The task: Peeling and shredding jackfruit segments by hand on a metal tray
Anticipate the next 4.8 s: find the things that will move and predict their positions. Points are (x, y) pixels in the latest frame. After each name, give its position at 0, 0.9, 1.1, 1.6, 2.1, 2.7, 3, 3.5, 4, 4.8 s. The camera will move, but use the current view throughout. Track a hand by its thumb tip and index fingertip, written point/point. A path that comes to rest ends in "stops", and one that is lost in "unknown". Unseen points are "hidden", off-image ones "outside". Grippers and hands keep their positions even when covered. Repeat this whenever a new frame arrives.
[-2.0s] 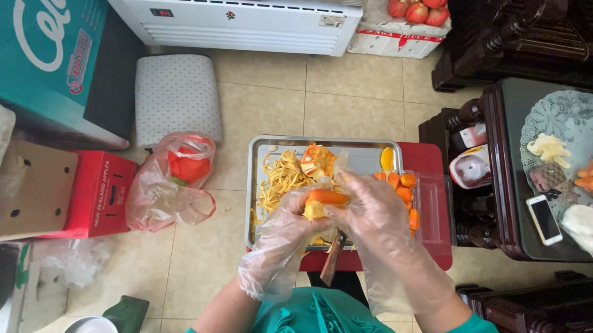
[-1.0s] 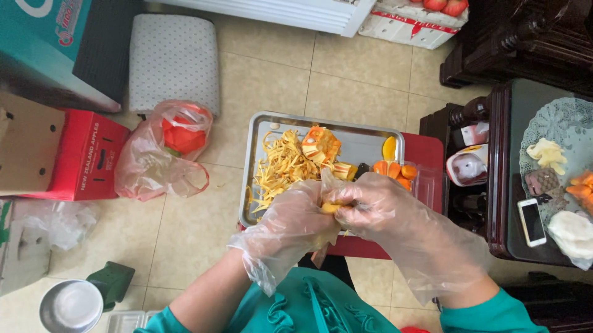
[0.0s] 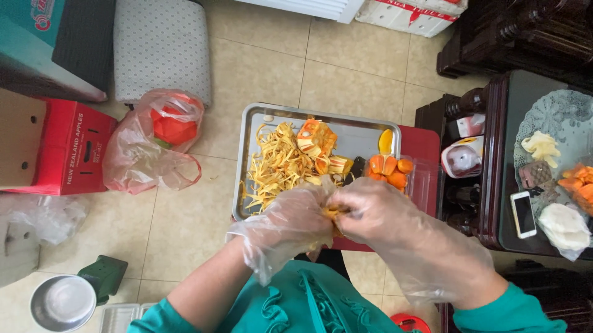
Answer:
orange jackfruit pod: (332, 213) (332, 222) (330, 223) (330, 231) (331, 224) (331, 222) (331, 221) (340, 242) (337, 252) (328, 242)
orange jackfruit pod with pale fibers: hidden hidden hidden hidden (312, 259) (313, 257) (315, 257) (310, 265) (303, 267) (294, 257)
left hand: (334, 217)/(340, 205) (336, 231)/(345, 221) (331, 234)/(340, 225) (329, 244)/(345, 236) (330, 237)/(343, 222) (332, 236)/(342, 222) (336, 237)/(341, 228) (340, 251)/(347, 238) (329, 255)/(329, 248) (310, 253)/(336, 230)
right hand: (340, 210)/(333, 212) (344, 213)/(332, 207) (338, 214)/(335, 217) (340, 215)/(339, 224) (342, 214)/(332, 209) (346, 214)/(332, 207) (350, 218)/(332, 209) (370, 235)/(334, 227) (361, 219)/(325, 222) (335, 208)/(332, 209)

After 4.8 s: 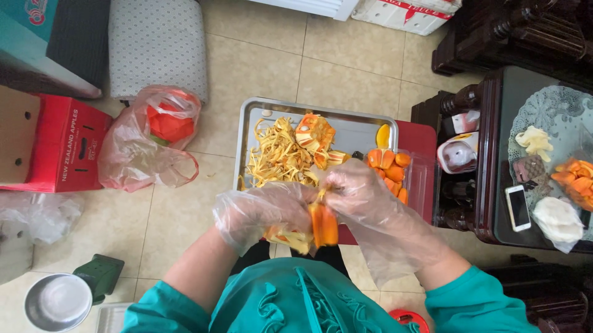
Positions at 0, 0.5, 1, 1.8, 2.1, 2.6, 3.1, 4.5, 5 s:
orange jackfruit pod: (323, 223) (304, 202) (278, 175) (310, 158) (315, 164) (331, 187) (435, 204) (428, 216) (422, 205)
orange jackfruit pod with pale fibers: (290, 238) (283, 231) (271, 206) (306, 179) (310, 187) (292, 212) (287, 196) (286, 204) (286, 203)
left hand: (306, 233)/(332, 211) (311, 219)/(315, 192) (294, 184)/(296, 169) (309, 172)/(309, 153) (315, 175)/(318, 167) (322, 207)/(329, 194) (288, 181)/(308, 177) (290, 191)/(304, 184) (289, 192)/(303, 184)
right hand: (331, 191)/(328, 191) (339, 158)/(341, 143) (336, 159)/(336, 171) (331, 174)/(363, 148) (340, 172)/(348, 158) (337, 190)/(325, 178) (423, 211)/(438, 204) (421, 221)/(429, 216) (423, 207)/(426, 200)

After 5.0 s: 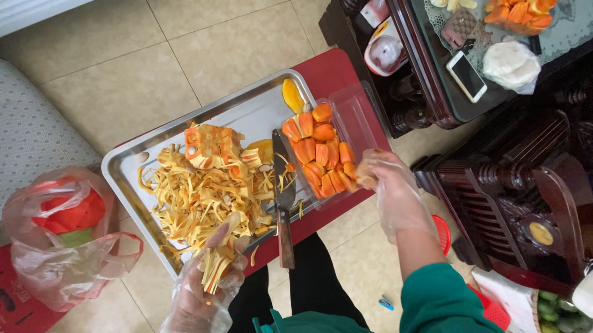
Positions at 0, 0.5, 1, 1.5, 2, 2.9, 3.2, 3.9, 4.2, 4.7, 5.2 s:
orange jackfruit pod: (361, 174) (351, 171) (344, 180) stops
orange jackfruit pod with pale fibers: (217, 264) (222, 260) (224, 252) (217, 239) (222, 239) (161, 300) (159, 303) (190, 315) outside (185, 321) (159, 288)
left hand: (211, 253)/(227, 223) (220, 244)/(235, 219) (212, 241)/(236, 210) (187, 199)/(212, 198) (120, 266)/(166, 222) (185, 325)/(178, 295) outside/(164, 305) outside/(184, 314) outside/(205, 290) outside/(181, 313) (181, 290)/(186, 256)
right hand: (365, 170)/(365, 158) (345, 176)/(348, 176) (357, 189)/(352, 169) (275, 210)/(282, 182) (236, 238)/(232, 204) (176, 274)/(168, 277) (188, 281)/(159, 266) (207, 280)/(187, 273) outside/(158, 325) (201, 294)/(175, 283) (189, 279)/(174, 302)

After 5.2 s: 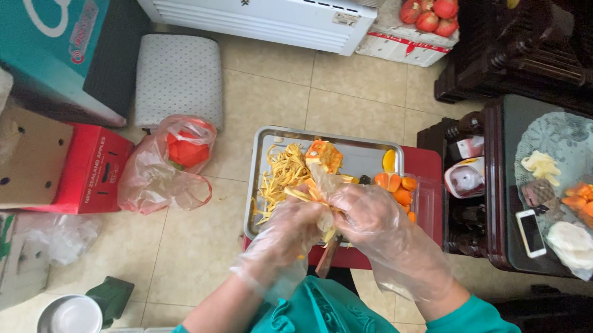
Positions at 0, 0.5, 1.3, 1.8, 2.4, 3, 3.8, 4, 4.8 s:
orange jackfruit pod with pale fibers: (315, 194) (318, 195) (324, 204) (310, 193) (312, 204) (317, 202) (311, 194) (312, 198) (318, 206)
left hand: (329, 201)/(323, 193) (323, 221)/(326, 178) (318, 233)/(326, 193) (309, 205)/(319, 170) (322, 193)/(324, 188) (312, 189)/(310, 180) (289, 181)/(307, 168) (288, 182)/(314, 171) (328, 220)/(325, 185)
right hand: (338, 198)/(331, 200) (347, 195)/(345, 195) (355, 186)/(357, 182) (353, 198)/(348, 196) (340, 202)/(331, 199) (332, 202)/(332, 205) (348, 196)/(343, 192) (351, 191)/(349, 190) (340, 215)/(336, 205)

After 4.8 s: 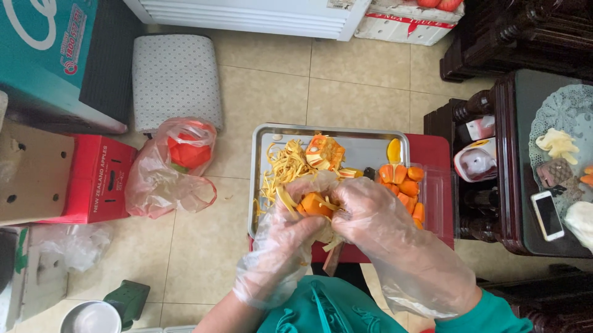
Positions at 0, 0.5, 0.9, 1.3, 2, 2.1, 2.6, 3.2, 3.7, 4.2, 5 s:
orange jackfruit pod with pale fibers: (315, 205) (292, 202) (274, 206) (274, 206) (313, 200) (325, 204) (423, 240) (406, 224) (396, 221) (392, 224) (397, 220)
small jackfruit fiber scrap: hidden hidden (286, 184) (291, 186) (291, 193) (291, 193) (291, 197) (282, 208) (291, 209) (288, 212) (292, 216)
left hand: (325, 222)/(321, 184) (289, 196)/(283, 179) (267, 185)/(286, 164) (262, 192)/(283, 169) (270, 178)/(287, 172) (275, 184)/(285, 169) (280, 180)/(288, 175) (269, 190)/(276, 187) (287, 188)/(287, 190) (283, 190)/(283, 193) (285, 194)/(288, 196)
right hand: (340, 212)/(335, 202) (362, 193)/(359, 187) (328, 197)/(316, 171) (329, 186)/(334, 181) (324, 206)/(321, 187) (337, 210)/(331, 190) (414, 252)/(426, 241) (393, 231)/(400, 228) (382, 224)/(385, 224) (374, 232)/(384, 234) (395, 222)/(402, 216)

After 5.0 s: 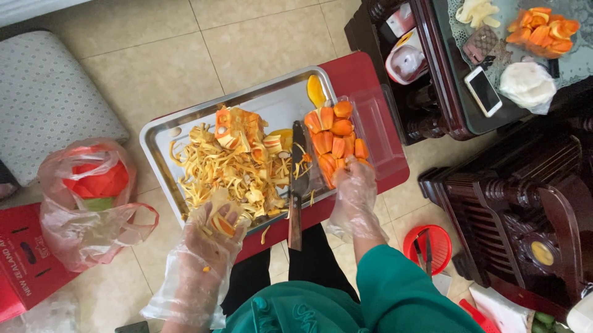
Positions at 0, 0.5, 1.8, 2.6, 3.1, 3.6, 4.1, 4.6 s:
small fibrous jackfruit chunk: (272, 144) (272, 144) (272, 144) (270, 146) (280, 149) (294, 156) (288, 176) (255, 228)
left hand: (202, 207)/(211, 204) (201, 205)/(213, 190) (213, 233)/(206, 192) (237, 166)/(236, 152) (254, 156)/(265, 125) (245, 153)/(266, 123) (214, 189)/(270, 178) (245, 239)/(257, 207)
right hand: (341, 171)/(347, 161) (379, 160)/(380, 142) (256, 194)/(251, 187) (265, 149)/(272, 141) (276, 158)/(279, 144) (296, 157)/(294, 154) (295, 175)/(286, 167) (290, 214)/(291, 197)

